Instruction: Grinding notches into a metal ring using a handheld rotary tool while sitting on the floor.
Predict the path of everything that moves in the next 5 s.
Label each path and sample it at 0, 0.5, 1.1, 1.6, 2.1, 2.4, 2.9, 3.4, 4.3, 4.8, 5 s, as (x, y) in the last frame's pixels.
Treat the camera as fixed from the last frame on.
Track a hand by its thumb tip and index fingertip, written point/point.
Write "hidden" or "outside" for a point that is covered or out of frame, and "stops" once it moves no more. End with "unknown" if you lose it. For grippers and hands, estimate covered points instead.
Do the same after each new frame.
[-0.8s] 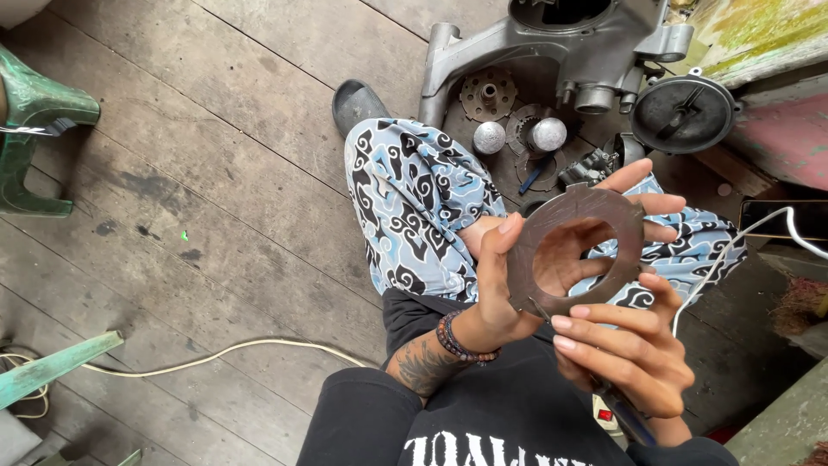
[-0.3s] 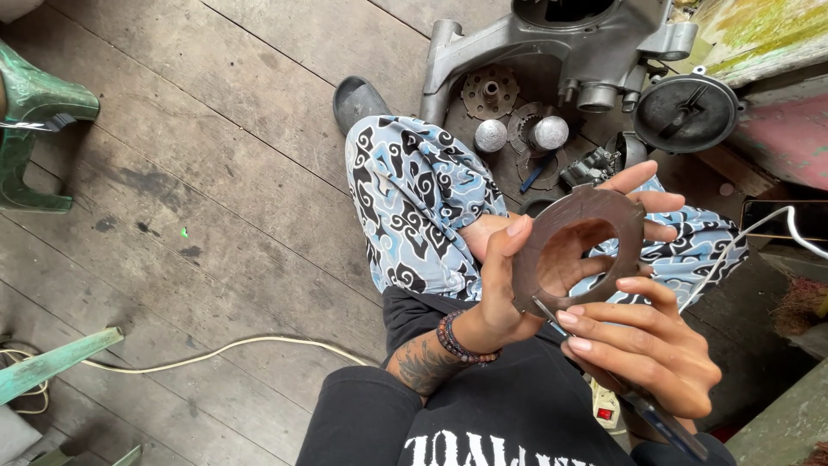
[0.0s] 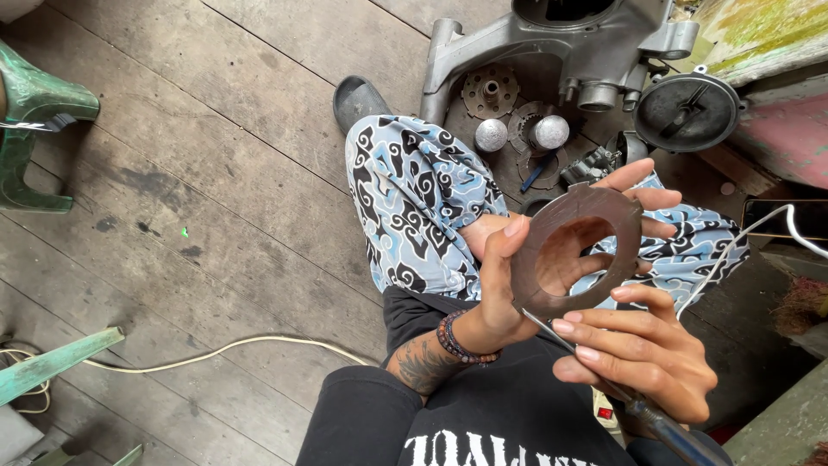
notched brown metal ring: (576, 252) (573, 250) (564, 249) (559, 249) (557, 248) (557, 249) (557, 246) (554, 245) (563, 256) (571, 261) (570, 259)
thin metal tool with dark handle: (618, 388) (601, 377) (595, 384) (587, 391) (597, 375) (588, 388) (588, 386) (594, 372) (600, 390) (604, 388) (606, 385)
left hand: (527, 227)/(645, 171) (519, 221)/(640, 167) (511, 227)/(624, 163) (502, 226)/(615, 162) (495, 224)/(610, 160) (497, 223)/(611, 157) (494, 222)/(610, 156) (490, 220)/(605, 155) (496, 237)/(619, 168) (507, 242)/(635, 179) (507, 241)/(634, 176)
right hand: (556, 371)/(579, 356) (550, 344)/(570, 349) (548, 346)/(561, 357) (545, 345)/(558, 357) (547, 340)/(559, 355) (545, 341)/(559, 356) (547, 339)/(558, 354) (551, 333)/(563, 348) (552, 350)/(571, 366) (558, 355)/(571, 359) (556, 353)/(569, 359)

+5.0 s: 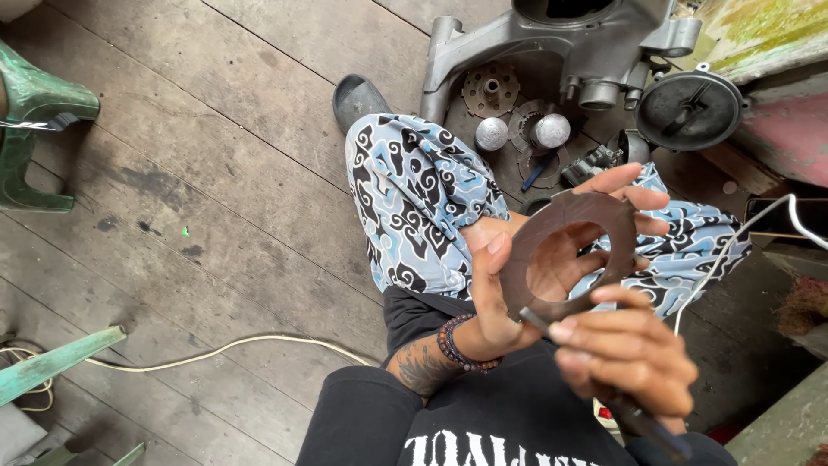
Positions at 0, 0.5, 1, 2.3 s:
left hand: (504, 241)/(631, 175) (508, 238)/(629, 172) (503, 234)/(624, 170) (495, 232)/(609, 165)

